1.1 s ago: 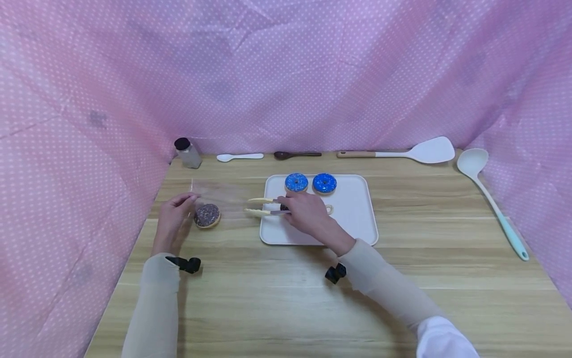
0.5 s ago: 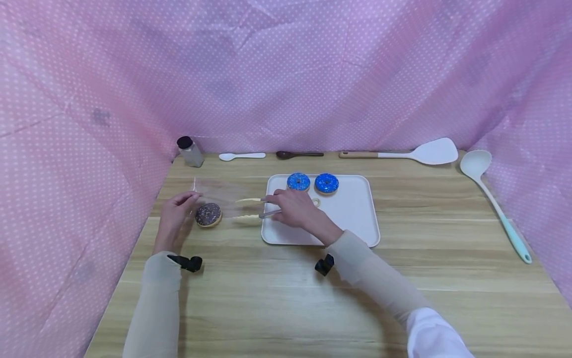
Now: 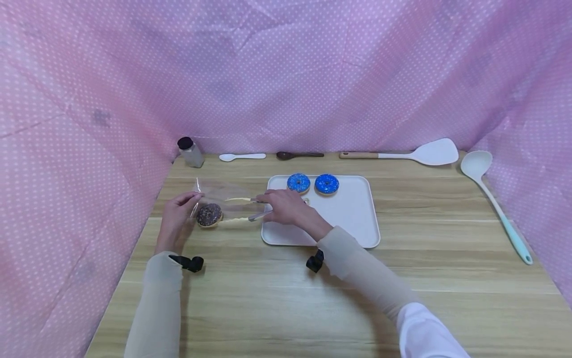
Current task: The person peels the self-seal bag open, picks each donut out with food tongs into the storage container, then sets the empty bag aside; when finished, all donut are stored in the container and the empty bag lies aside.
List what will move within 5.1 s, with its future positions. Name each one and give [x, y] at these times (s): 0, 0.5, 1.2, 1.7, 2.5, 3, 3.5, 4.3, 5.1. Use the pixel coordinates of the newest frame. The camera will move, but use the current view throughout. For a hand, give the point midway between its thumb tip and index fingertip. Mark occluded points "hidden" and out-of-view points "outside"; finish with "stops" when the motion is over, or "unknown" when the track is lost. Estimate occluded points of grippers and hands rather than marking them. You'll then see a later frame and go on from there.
food tongs with cream tips: [253, 209] [247, 211] [244, 210] [250, 208] [281, 206] [311, 206] [351, 206] [363, 218] [402, 198]
chocolate sprinkle donut: [209, 215] [209, 215] [209, 214] [214, 210] [241, 205] [268, 200] [308, 194] [322, 207] [323, 207]
right hand: [255, 211] [251, 211] [247, 210] [253, 210] [285, 208] [314, 208] [355, 211] [370, 223] [405, 202]

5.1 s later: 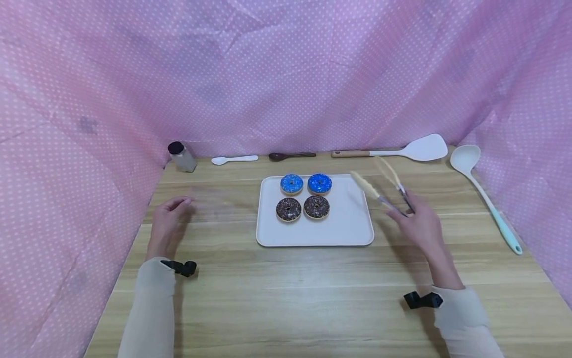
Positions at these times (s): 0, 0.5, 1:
food tongs with cream tips: [393, 195] [421, 199] [426, 201]
right hand: [396, 198] [420, 204] [431, 203]

